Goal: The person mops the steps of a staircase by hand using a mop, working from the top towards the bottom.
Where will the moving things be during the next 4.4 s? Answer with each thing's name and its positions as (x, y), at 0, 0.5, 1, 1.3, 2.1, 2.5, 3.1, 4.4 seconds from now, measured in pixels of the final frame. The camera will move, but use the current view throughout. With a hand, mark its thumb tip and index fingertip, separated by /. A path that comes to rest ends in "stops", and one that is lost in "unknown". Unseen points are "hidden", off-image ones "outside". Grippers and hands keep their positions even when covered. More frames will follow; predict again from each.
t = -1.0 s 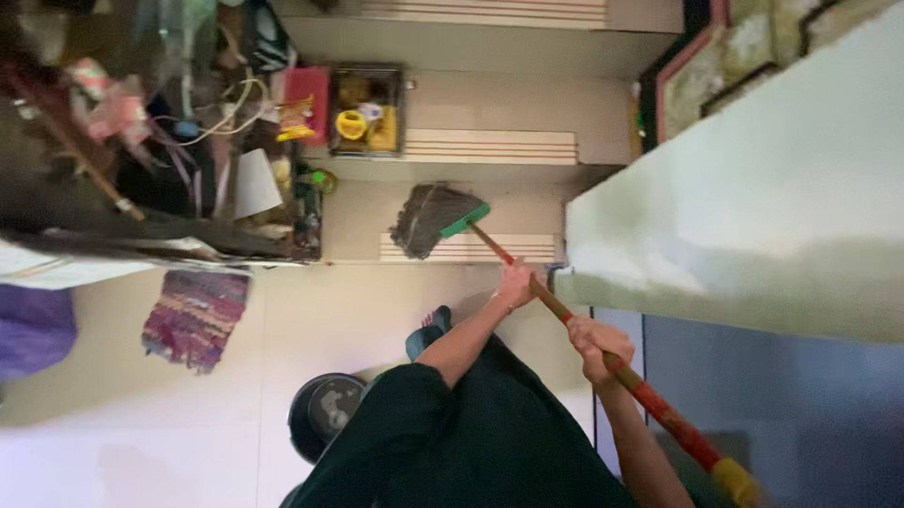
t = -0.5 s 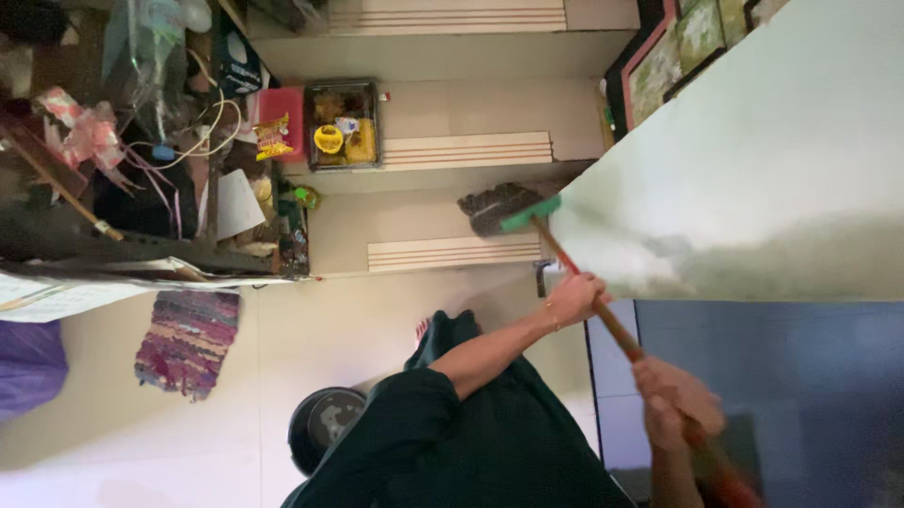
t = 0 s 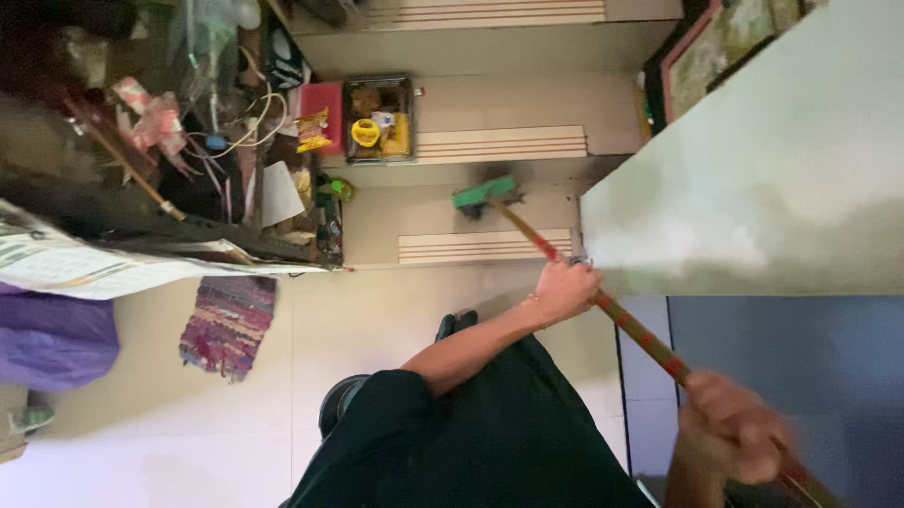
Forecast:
mop with red handle and green head: (607, 305) (475, 298) (581, 319) (594, 317) (595, 337) (596, 325) (674, 348) (571, 308)
left hand: (590, 294)/(583, 285) (464, 280)/(453, 281) (566, 301)/(567, 299) (583, 296)/(587, 293) (579, 304)/(584, 298) (588, 292)/(591, 290) (669, 315)/(657, 305) (576, 278)/(565, 268)
right hand: (748, 427)/(727, 436) (526, 323)/(524, 340) (629, 374)/(623, 391) (627, 375)/(619, 384) (626, 394)/(614, 396) (624, 383)/(617, 387) outside (572, 356)/(594, 371)

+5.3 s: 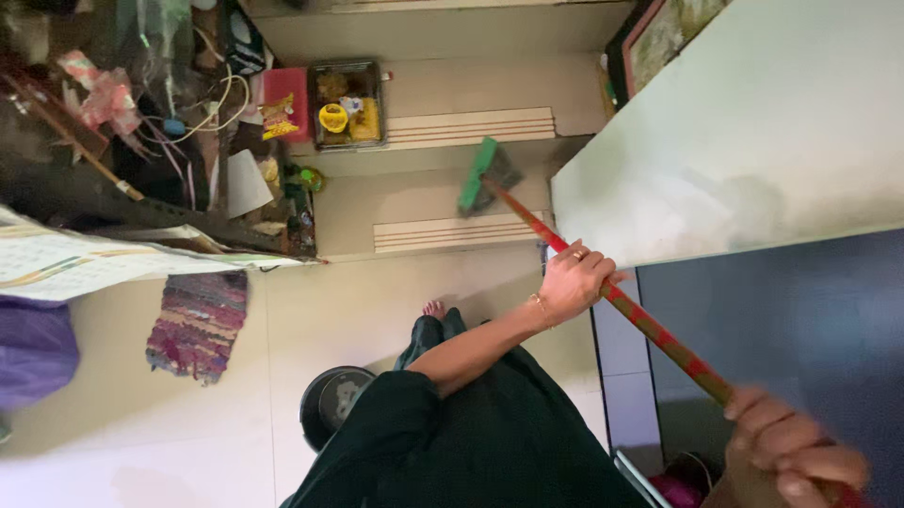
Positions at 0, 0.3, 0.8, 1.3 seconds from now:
mop with red handle and green head: (619, 299) (529, 286) (480, 274) (594, 288)
left hand: (622, 275)/(602, 274) (516, 268)/(516, 266) (474, 250)/(463, 250) (598, 261)/(590, 258)
right hand: (784, 460)/(792, 464) (669, 359)/(666, 365) (506, 292)/(517, 310) (606, 332)/(613, 352)

